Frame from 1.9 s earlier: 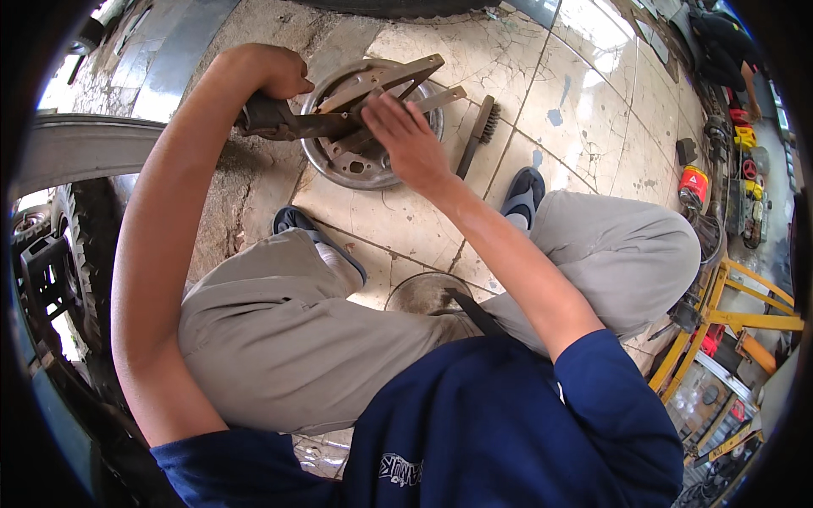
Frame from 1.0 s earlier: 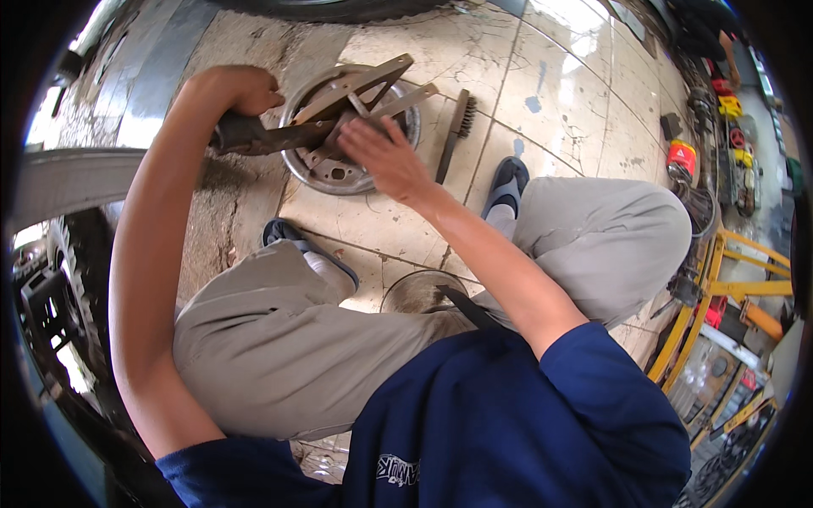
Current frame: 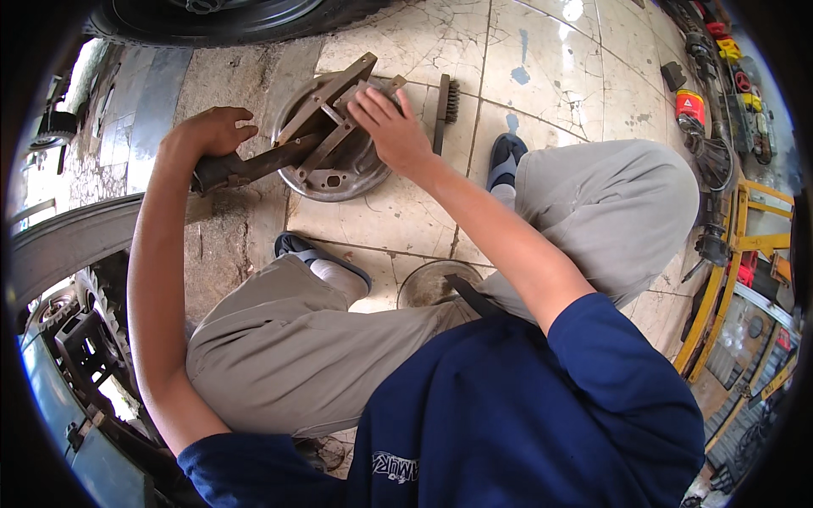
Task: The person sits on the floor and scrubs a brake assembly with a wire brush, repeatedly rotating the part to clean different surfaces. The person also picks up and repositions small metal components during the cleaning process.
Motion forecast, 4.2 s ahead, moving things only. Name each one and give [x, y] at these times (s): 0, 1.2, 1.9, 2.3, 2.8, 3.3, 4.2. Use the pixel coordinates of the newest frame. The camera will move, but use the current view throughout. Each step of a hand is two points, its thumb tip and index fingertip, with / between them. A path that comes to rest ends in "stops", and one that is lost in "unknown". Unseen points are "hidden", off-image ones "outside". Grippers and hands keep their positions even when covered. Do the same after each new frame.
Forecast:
small gray-brown sandpaper piece: [357, 95] [327, 125] [340, 107] [349, 98] [343, 105] [363, 90] [364, 85]
left hand: [252, 131]/[246, 116] [250, 132]/[245, 117] [250, 130]/[247, 116] [251, 131]/[250, 109] [319, 82]/[315, 75] [328, 82]/[320, 83] [331, 83]/[327, 83]
right hand: [372, 134]/[345, 110] [354, 148]/[331, 123] [368, 128]/[345, 106] [374, 134]/[350, 108] [373, 137]/[342, 115] [378, 130]/[353, 109] [388, 114]/[360, 98]

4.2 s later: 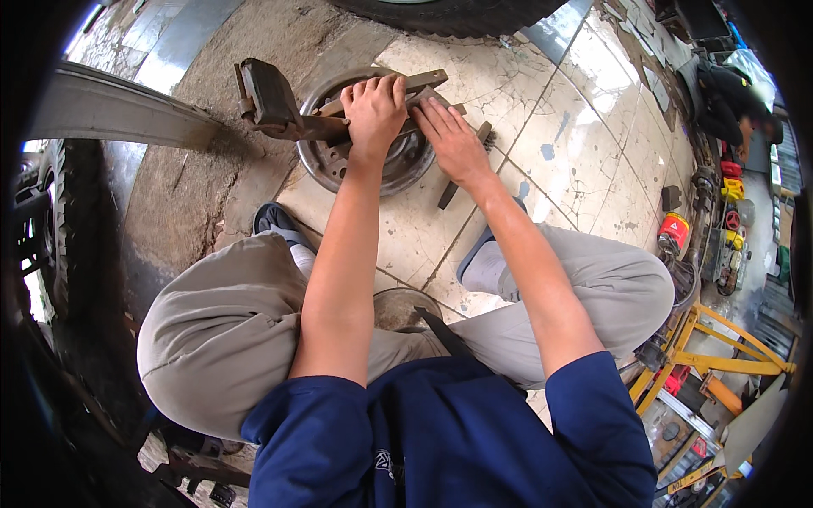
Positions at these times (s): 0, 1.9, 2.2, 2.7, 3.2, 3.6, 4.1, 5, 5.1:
small gray-brown sandpaper piece: [427, 99] hidden [428, 105] [417, 115] [419, 105] [410, 110] [436, 107] [405, 114] [407, 113]
left hand: [401, 81]/[394, 79] [480, 76]/[477, 66] [360, 84]/[366, 65] [294, 19]/[288, 8] [208, 36]/[199, 50] [175, 52]/[170, 54] [175, 44]/[178, 45] [175, 71]/[170, 79] [177, 72]/[172, 79]
right hand: [434, 136]/[417, 109] [424, 137]/[421, 112] [418, 141]/[413, 110] [410, 145]/[406, 115] [411, 140]/[404, 112] [400, 145]/[394, 118] [408, 138]/[405, 110] [394, 151]/[390, 121] [395, 150]/[391, 121]

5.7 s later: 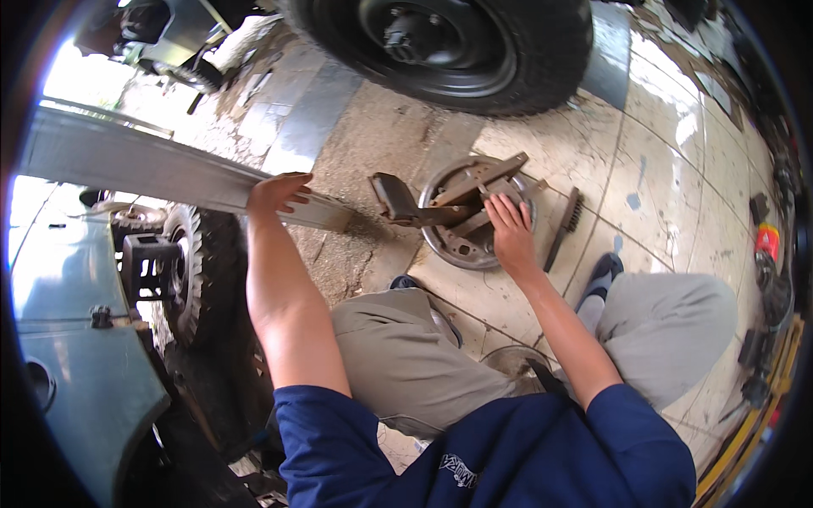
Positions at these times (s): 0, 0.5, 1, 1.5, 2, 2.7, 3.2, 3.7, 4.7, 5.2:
small gray-brown sandpaper piece: [500, 192] [506, 192] [507, 186] [502, 178] [507, 187] [517, 193] [512, 192] [531, 183] [505, 195] [513, 189]
left hand: [311, 175]/[306, 180] [361, 120]/[357, 109] [337, 140]/[326, 139] [336, 139]/[324, 145] [342, 134]/[329, 136] [336, 137]/[324, 139] [336, 139]/[325, 140] [329, 140]/[323, 142] stops
right hand: [500, 225]/[490, 202] [505, 226]/[493, 202] [507, 216]/[493, 193] [504, 205]/[491, 184] [516, 216]/[499, 194] [520, 223]/[508, 202] [516, 219]/[506, 197] [538, 217]/[528, 191] [520, 231]/[505, 204] [533, 216]/[523, 189]

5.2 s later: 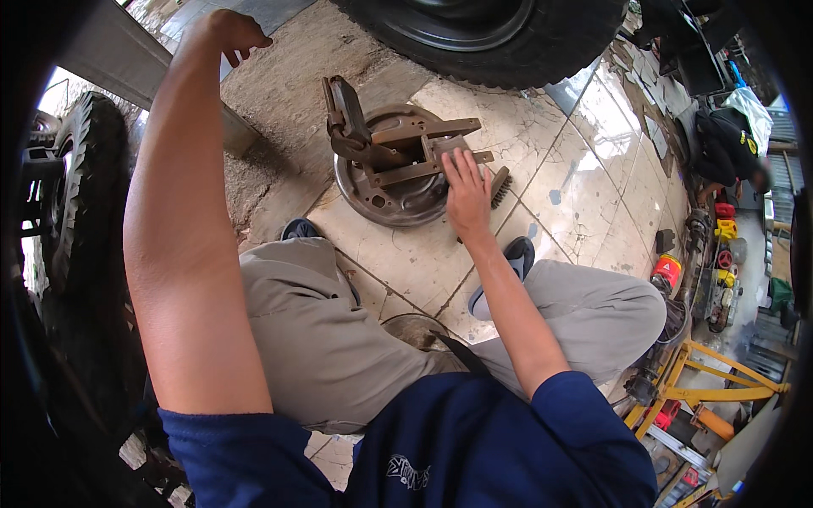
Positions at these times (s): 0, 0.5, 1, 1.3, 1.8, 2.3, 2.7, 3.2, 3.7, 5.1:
small gray-brown sandpaper piece: [451, 149] [451, 147] [434, 148] [435, 147] [430, 148] [462, 148] [464, 146] [444, 147] [464, 148] [474, 142]
left hand: [270, 42]/[258, 39] [269, 42]/[259, 41] [274, 42]/[262, 38] [274, 41]/[262, 39] [309, 36]/[288, 34] [376, 126]/[364, 103] [372, 129]/[353, 113] [368, 125]/[346, 112] [364, 127]/[341, 114] [361, 133]/[344, 120]
right hand: [463, 181]/[462, 151] [464, 179]/[458, 151] [442, 184]/[430, 159] [446, 185]/[432, 159] [440, 185]/[429, 157] [466, 185]/[455, 156] [454, 184]/[450, 152] [444, 182]/[444, 156] [450, 178]/[454, 150] [464, 170]/[470, 147]

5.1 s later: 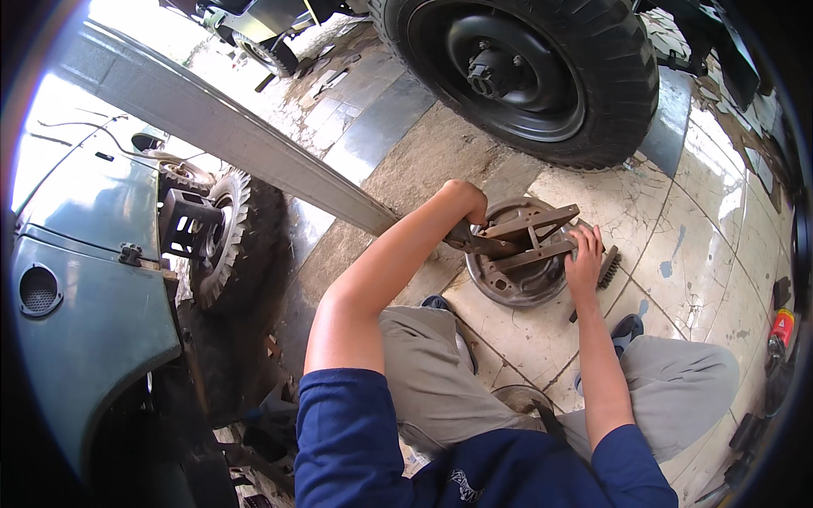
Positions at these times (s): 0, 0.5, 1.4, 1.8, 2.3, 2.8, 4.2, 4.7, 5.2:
small gray-brown sandpaper piece: [578, 227] [575, 228] [576, 222] [569, 232] [572, 230] [566, 233] [551, 237] [556, 234] [558, 237]
right hand: [572, 254]/[574, 232] [573, 255]/[578, 226] [579, 234]/[577, 220] [564, 246]/[568, 233] [569, 251]/[575, 234] [559, 250]/[564, 233] [537, 250]/[541, 244] [541, 244]/[544, 248] [544, 243]/[547, 252]

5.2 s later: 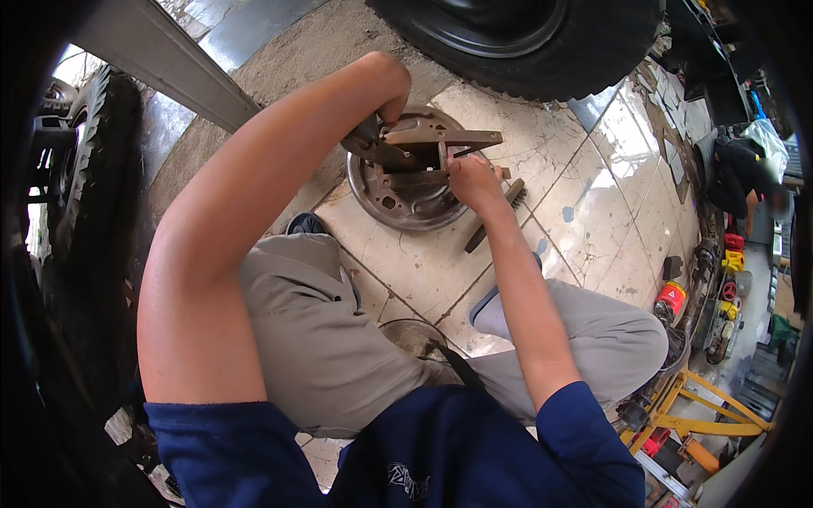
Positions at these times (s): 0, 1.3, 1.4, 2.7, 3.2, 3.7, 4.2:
small gray-brown sandpaper piece: [467, 157] [467, 160] [465, 161] [467, 161] [478, 161] [420, 169] [494, 163]
left hand: [393, 132]/[375, 110] [392, 119]/[373, 99] [393, 119]/[374, 98] [378, 116]/[362, 101] [378, 124]/[370, 105] stops
right hand: [451, 161]/[450, 171] [458, 170]/[459, 161] [455, 174]/[457, 163] [449, 187]/[457, 165] [464, 186]/[474, 164] [417, 199]/[420, 173] [473, 184]/[481, 165]

